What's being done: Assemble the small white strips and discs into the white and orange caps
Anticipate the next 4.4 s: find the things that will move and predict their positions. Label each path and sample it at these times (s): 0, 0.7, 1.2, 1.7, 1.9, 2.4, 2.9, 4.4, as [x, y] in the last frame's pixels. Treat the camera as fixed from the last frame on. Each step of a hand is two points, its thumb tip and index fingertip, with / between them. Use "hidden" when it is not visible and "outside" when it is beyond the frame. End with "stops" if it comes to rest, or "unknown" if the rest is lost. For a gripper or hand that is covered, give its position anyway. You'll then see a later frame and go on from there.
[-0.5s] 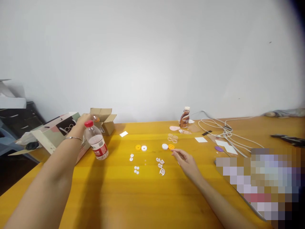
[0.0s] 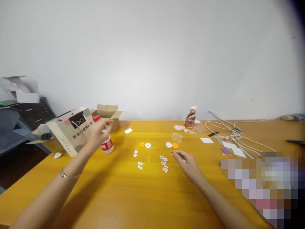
orange disc with center hole: [142, 144] [142, 144] [142, 144] [142, 144] [141, 144] [149, 167] [152, 173] [154, 174]
medium white gear disc: [135, 155] [136, 155] [147, 166] [152, 174] [152, 174] [152, 174] hidden hidden
left hand: [109, 125]/[111, 123] [137, 155]/[137, 154] [146, 166]/[148, 165] [145, 151]/[145, 148] [142, 146]/[141, 141] [148, 172]/[149, 163] [150, 170]/[150, 163] [151, 175]/[152, 175]
right hand: [174, 153]/[172, 153] [171, 156]/[169, 157] [170, 157]/[168, 158] [169, 158]/[167, 159] [169, 158]/[166, 160] [167, 160]/[164, 161] [165, 164]/[162, 163] [155, 177]/[154, 172]

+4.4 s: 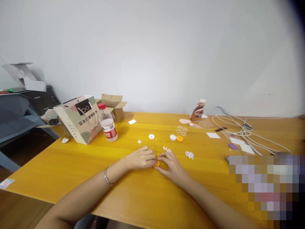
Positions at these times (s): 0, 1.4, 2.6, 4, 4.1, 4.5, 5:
orange disc with center hole: [157, 163] [157, 164] [158, 157] stops
tiny white disc: hidden hidden [142, 152] [158, 157] stops
left hand: [155, 164]/[155, 164] [157, 165]/[156, 165] [143, 151]/[143, 152] [158, 158]/[158, 157] [159, 158]/[158, 157] [159, 158]/[156, 155] [143, 156]/[143, 153]
right hand: [158, 166]/[157, 161] [158, 167]/[156, 162] [159, 161]/[158, 154] [159, 160]/[162, 155] [159, 160]/[162, 154] [159, 161]/[162, 155] [160, 160]/[160, 152]

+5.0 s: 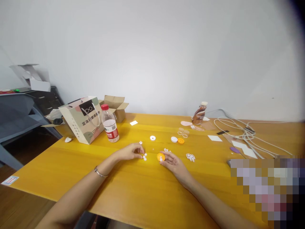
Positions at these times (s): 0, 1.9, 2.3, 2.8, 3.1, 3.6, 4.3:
tiny white disc: [145, 155] [147, 153] [153, 155] [158, 158] [158, 159] [159, 158] hidden
left hand: [144, 157]/[144, 154] [146, 158]/[148, 159] [153, 155]/[156, 151] [158, 157]/[158, 159] [159, 158]/[158, 159] [159, 157]/[157, 156] [173, 141]/[175, 141]

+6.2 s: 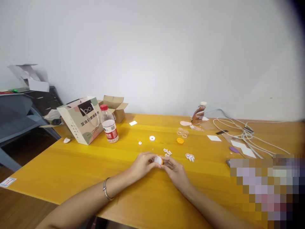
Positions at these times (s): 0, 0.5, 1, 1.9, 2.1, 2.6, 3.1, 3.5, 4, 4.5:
white round cap: [158, 160] [159, 160] [158, 159] [158, 159] [158, 158] [148, 170] [148, 173] [148, 173] [149, 170] [155, 157]
left hand: [162, 164]/[161, 161] [160, 162]/[162, 161] [159, 161]/[159, 161] [159, 161]/[158, 162] [159, 159]/[156, 164] [146, 176]/[150, 170] [155, 162]/[159, 160] [156, 164]/[158, 163] [151, 175]/[155, 170] [156, 162]/[157, 153]

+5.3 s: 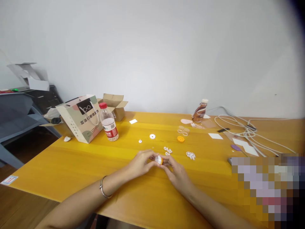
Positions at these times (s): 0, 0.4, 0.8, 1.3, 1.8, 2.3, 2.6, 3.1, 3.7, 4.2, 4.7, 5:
white round cap: [159, 160] [158, 159] [156, 161] [155, 170] stops
round white cutout piece: hidden hidden hidden [169, 160] [169, 159] [158, 155] [156, 152] [159, 154] [161, 159] [162, 162] [172, 149] [170, 150]
patterned white cutout piece: [189, 154] [189, 154] [189, 154] [189, 154] [182, 156] [181, 155] [175, 153] [166, 153] [162, 160] [163, 162] [172, 150] [170, 151]
left hand: [158, 163]/[160, 159] [159, 161]/[159, 160] [158, 167]/[159, 161] [157, 180]/[162, 167] [167, 159]/[172, 162] [157, 157]/[159, 157] [156, 154]/[159, 152] [160, 157]/[161, 152] [159, 158]/[164, 156] [161, 161]/[165, 158] [164, 151]/[168, 148] [166, 149]/[167, 149]
right hand: [162, 165]/[159, 159] [160, 164]/[161, 158] [161, 163]/[162, 158] [188, 154]/[193, 152] [179, 156]/[182, 157] [177, 157]/[178, 154] [172, 153]/[173, 151] [167, 154]/[165, 152] [165, 158]/[163, 152] [163, 159]/[164, 153] [174, 149]/[173, 147] [172, 151]/[171, 149]

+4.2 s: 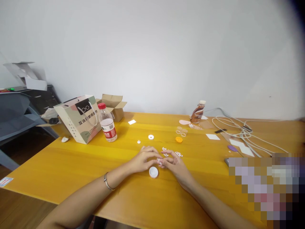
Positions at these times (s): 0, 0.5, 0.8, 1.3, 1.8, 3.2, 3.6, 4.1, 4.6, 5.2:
white round cap: [153, 172] [153, 172] [153, 172] [153, 172] [153, 172] [153, 172] [154, 172] [155, 173] [161, 171] [161, 162]
round white cutout piece: [160, 162] [170, 150] [168, 151] [165, 154] [165, 156] hidden hidden hidden hidden hidden
patterned white cutout piece: [161, 163] [171, 150] [169, 151] [167, 154] [166, 156] hidden hidden hidden hidden hidden
white cutout strip: [164, 149] [164, 149] [163, 149] [152, 150] [159, 154] [158, 157] [154, 168] [156, 171] [163, 168] [160, 156]
clear plastic cover: [179, 130] [179, 130] [179, 130] [179, 130] [179, 130] [179, 130] [179, 130] [179, 130] [181, 130] [158, 144]
left hand: [160, 162]/[163, 159] [162, 152]/[167, 148] [164, 150]/[166, 150] [154, 152]/[156, 150] [159, 154]/[161, 151] [159, 158]/[160, 156] [155, 169]/[158, 167] [157, 167]/[158, 164] [179, 133]/[185, 127] [158, 142]/[159, 139]
right hand: [162, 159]/[163, 153] [172, 150]/[171, 148] [170, 152]/[170, 150] [165, 155]/[166, 152] [164, 158]/[164, 153] [158, 166]/[159, 160] [154, 177]/[156, 169] [156, 176]/[156, 170] [162, 177]/[159, 168] [161, 163]/[159, 161]

